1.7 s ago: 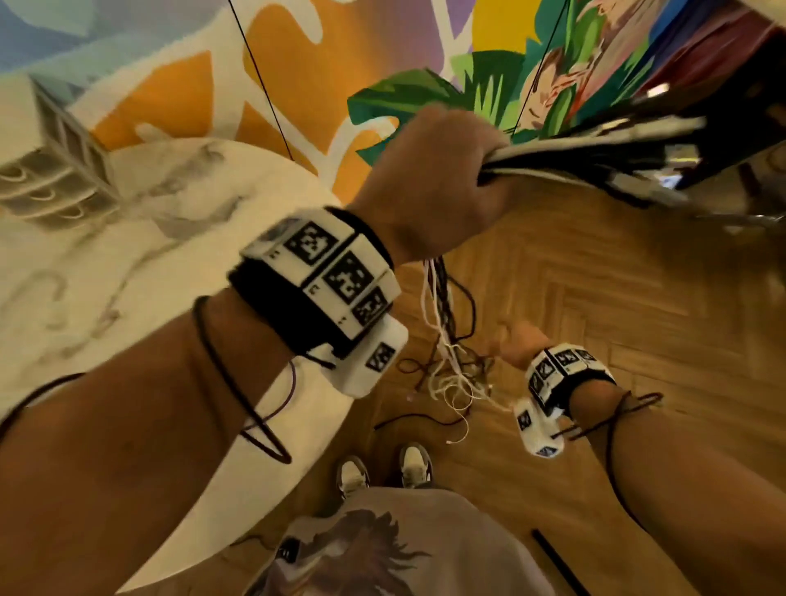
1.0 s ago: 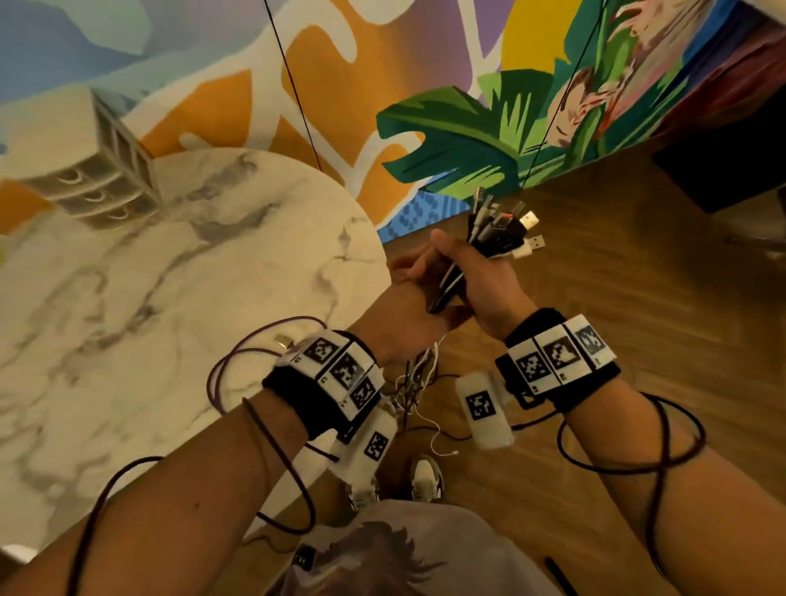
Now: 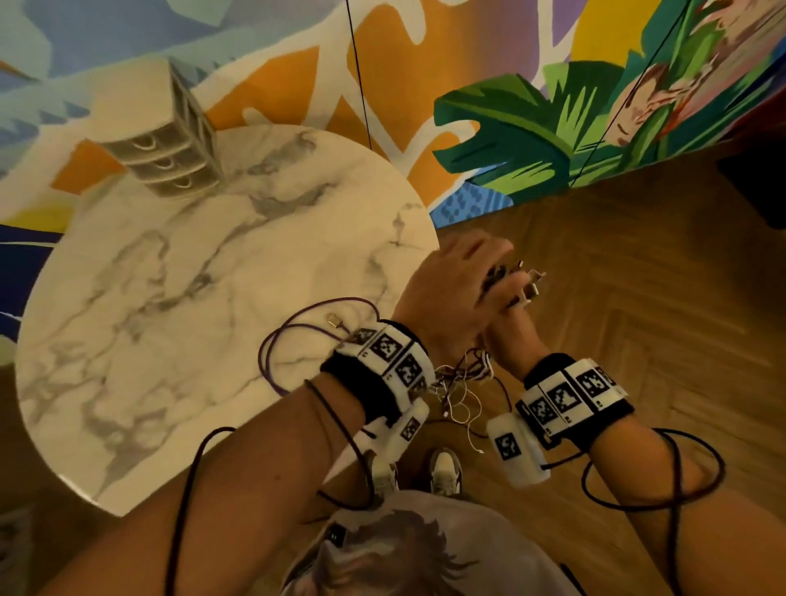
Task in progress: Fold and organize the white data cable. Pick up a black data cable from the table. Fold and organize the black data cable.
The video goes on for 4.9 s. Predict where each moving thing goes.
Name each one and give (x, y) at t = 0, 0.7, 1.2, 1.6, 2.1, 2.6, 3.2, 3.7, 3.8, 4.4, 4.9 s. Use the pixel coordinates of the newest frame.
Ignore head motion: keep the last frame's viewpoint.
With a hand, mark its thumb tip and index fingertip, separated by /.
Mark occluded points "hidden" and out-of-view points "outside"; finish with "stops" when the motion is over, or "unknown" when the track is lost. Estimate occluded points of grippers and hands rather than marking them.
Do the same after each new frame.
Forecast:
bundle of black and white data cables: (473, 359) (453, 384) (426, 364) (422, 354) (429, 356) (452, 307) (536, 320) (579, 333) (578, 333) (533, 318) (510, 265)
dark purplish-black data cable: (301, 326) (321, 339) (321, 295) (373, 368) (295, 299) (340, 334) (526, 314) (550, 361) (553, 362) hidden hidden
left hand: (525, 277)/(515, 258) (398, 378)/(385, 376) (400, 347)/(385, 357) (370, 275)/(387, 277) (408, 281)/(417, 232) (309, 370)/(307, 365) (514, 318)/(498, 362) (448, 417)/(440, 412) (455, 410)/(447, 388) (586, 254)/(599, 265) (637, 151)/(602, 158)
right hand: (463, 296)/(457, 296) (426, 331)/(424, 365) (400, 305)/(396, 324) (389, 312)/(392, 336) (396, 304)/(396, 311) (480, 222)/(489, 263) (578, 223)/(585, 270) (625, 238)/(634, 285) (620, 236)/(630, 284) (551, 238)/(528, 254) (505, 350)/(519, 364)

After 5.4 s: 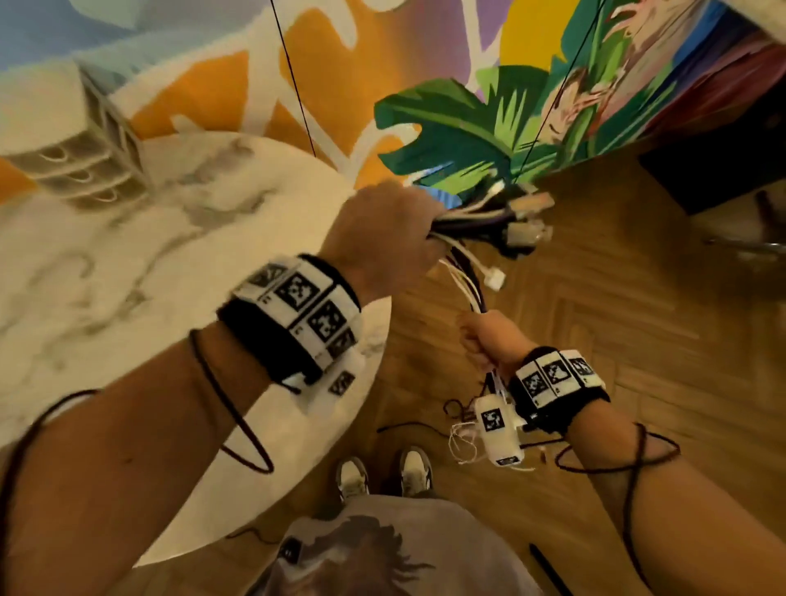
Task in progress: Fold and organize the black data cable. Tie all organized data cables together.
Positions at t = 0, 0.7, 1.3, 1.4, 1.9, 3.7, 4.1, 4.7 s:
bundle of black and white data cables: (464, 270) (464, 295) (471, 227) (464, 232) (454, 249) (336, 302) (293, 297) (298, 317)
left hand: (454, 225)/(430, 236) (493, 250)/(474, 267) (524, 107)/(507, 116) (517, 130)/(502, 135) (479, 222)/(470, 226) (366, 218)/(356, 235) (303, 223)/(292, 238) (265, 217)/(276, 208)
right hand: (452, 322)/(469, 334) (433, 328)/(452, 336) (461, 368)/(466, 376) (465, 366)/(475, 376) (470, 264)/(459, 245) (371, 197)/(342, 212) (207, 118)/(197, 163) (125, 170)/(180, 217)

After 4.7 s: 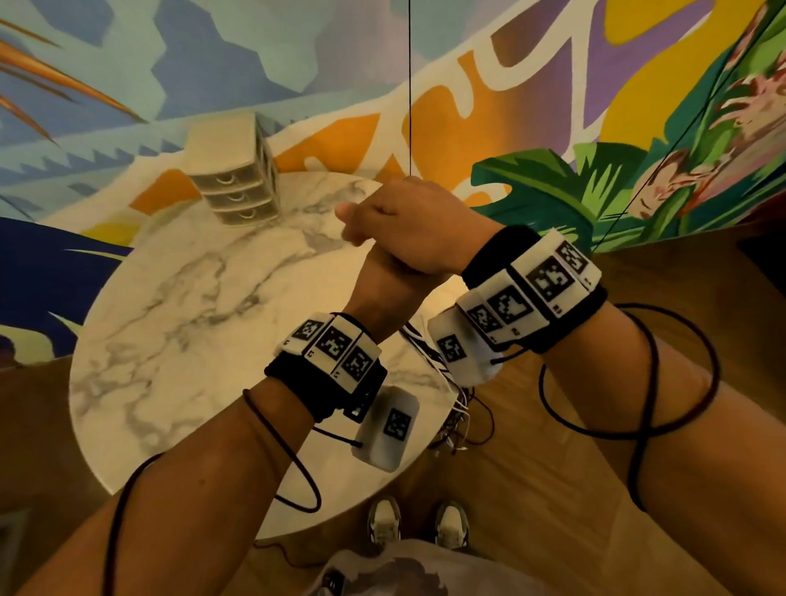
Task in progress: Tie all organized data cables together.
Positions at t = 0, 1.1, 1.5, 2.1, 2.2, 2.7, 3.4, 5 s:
bundle of black and white data cables: (418, 338) (396, 332) (399, 335) (405, 334) (406, 334) (394, 329) (390, 330) (391, 261)
left hand: (409, 250)/(418, 244) (418, 270)/(411, 258) (423, 274)/(411, 275) (427, 270)/(422, 271) (430, 273)/(425, 270) (417, 263)/(405, 256) (395, 264)/(391, 262) (366, 152)/(364, 189)
right hand: (341, 202)/(355, 241) (390, 239)/(391, 234) (388, 236)/(399, 242) (398, 189)/(386, 201) (396, 189)/(377, 214) (388, 220)/(388, 212) (362, 248)/(373, 244) (413, 285)/(381, 279)

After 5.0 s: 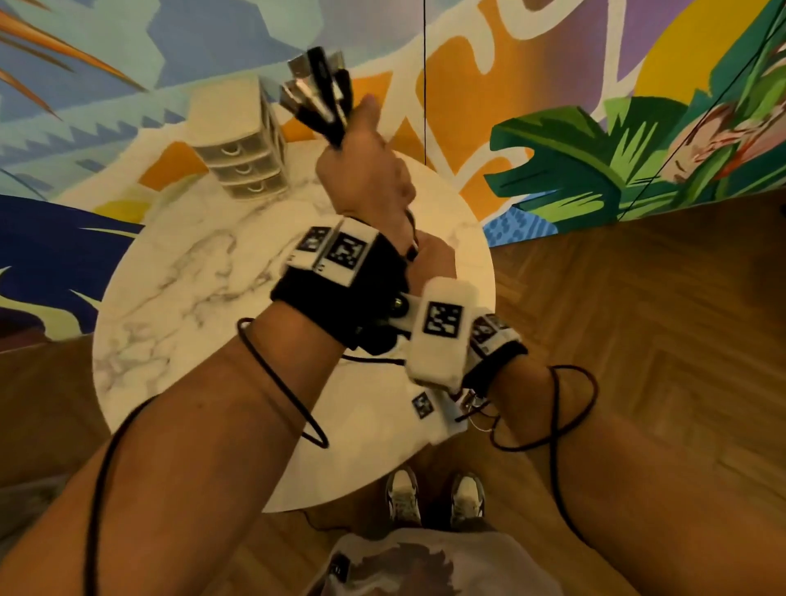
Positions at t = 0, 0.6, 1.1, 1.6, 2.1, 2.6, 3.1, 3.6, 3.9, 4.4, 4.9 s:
bundle of black and white data cables: (409, 234) (379, 245) (383, 246) (349, 236) (367, 244) (406, 268) (406, 226) (406, 244) (416, 213) (359, 229) (380, 240)
left hand: (381, 110)/(379, 152) (307, 121)/(295, 174) (311, 121)/(336, 152) (254, 124)/(265, 162) (274, 107)/(272, 159) (410, 342)/(398, 345) (395, 271)/(390, 272) (412, 211)/(411, 234) (417, 192)/(415, 209) (366, 176)/(373, 217) (369, 177)/(345, 240)
right hand: (433, 260)/(398, 254) (419, 268)/(451, 298) (390, 330)/(420, 280) (380, 284)/(388, 288) (393, 288)/(421, 310) (423, 269)/(456, 294) (441, 275)/(468, 269) (385, 285)/(401, 293) (412, 253)/(431, 268) (354, 282)/(380, 292) (415, 309)/(432, 309)

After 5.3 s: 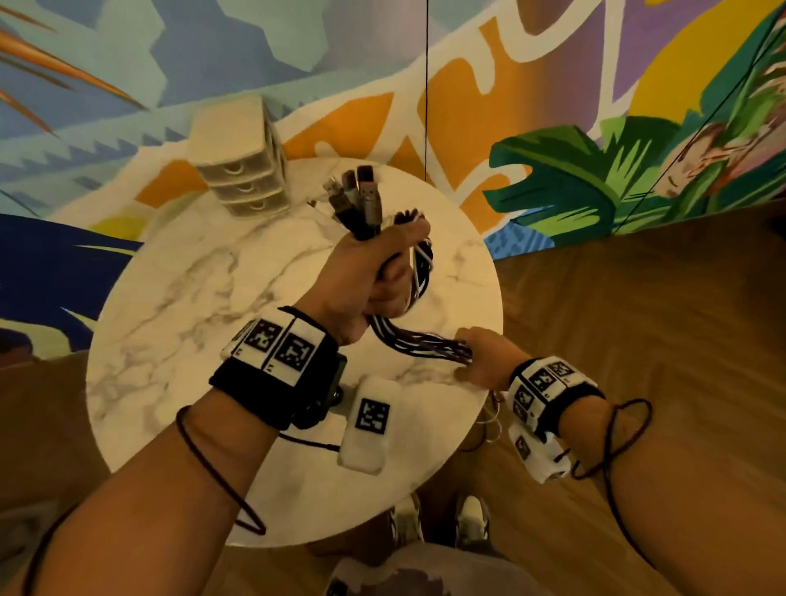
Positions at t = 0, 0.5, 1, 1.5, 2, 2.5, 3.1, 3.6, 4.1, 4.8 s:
bundle of black and white data cables: (393, 276) (418, 261) (417, 275) (379, 224) (375, 244) (386, 222) (433, 203) (456, 203) (490, 270) (430, 252)
left hand: (422, 229)/(379, 273) (438, 220)/(409, 277) (434, 310)/(425, 316) (391, 239)/(385, 264) (397, 218)/(409, 230) (405, 180)/(408, 181) (470, 152)/(476, 178) (505, 194)/(505, 211) (508, 315)/(510, 315) (464, 264)/(460, 276)
right hand: (455, 372)/(456, 354) (410, 332)/(422, 346) (437, 281)/(453, 278) (404, 229)/(420, 248) (386, 244)/(395, 271) (391, 310)/(411, 335) (504, 331)/(514, 341) (405, 329)/(407, 323) (507, 277)/(498, 275) (460, 257)/(432, 261)

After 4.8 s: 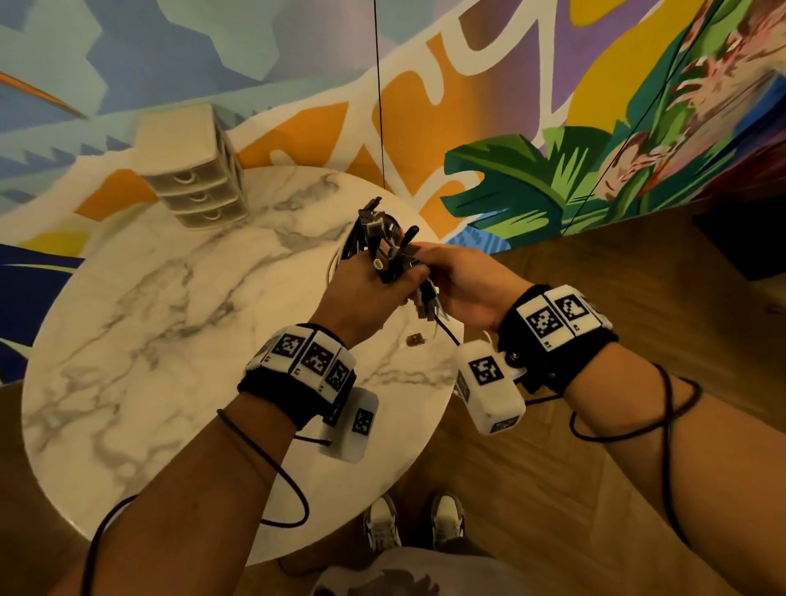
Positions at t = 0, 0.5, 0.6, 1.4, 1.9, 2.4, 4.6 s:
bundle of black and white data cables: (387, 252) (369, 247) (372, 250) (361, 246) (420, 321) (358, 254) (371, 264)
left hand: (420, 262)/(416, 274) (404, 257)/(406, 261) (410, 259)/(410, 263) (380, 261)/(387, 251) (402, 360)/(401, 352) (384, 274)/(385, 263) (383, 296)/(377, 292)
right hand: (416, 256)/(389, 261) (409, 227)/(391, 230) (396, 228)/(371, 243) (368, 280)/(356, 265) (417, 307)/(424, 306) (376, 229)/(397, 260) (407, 236)/(429, 264)

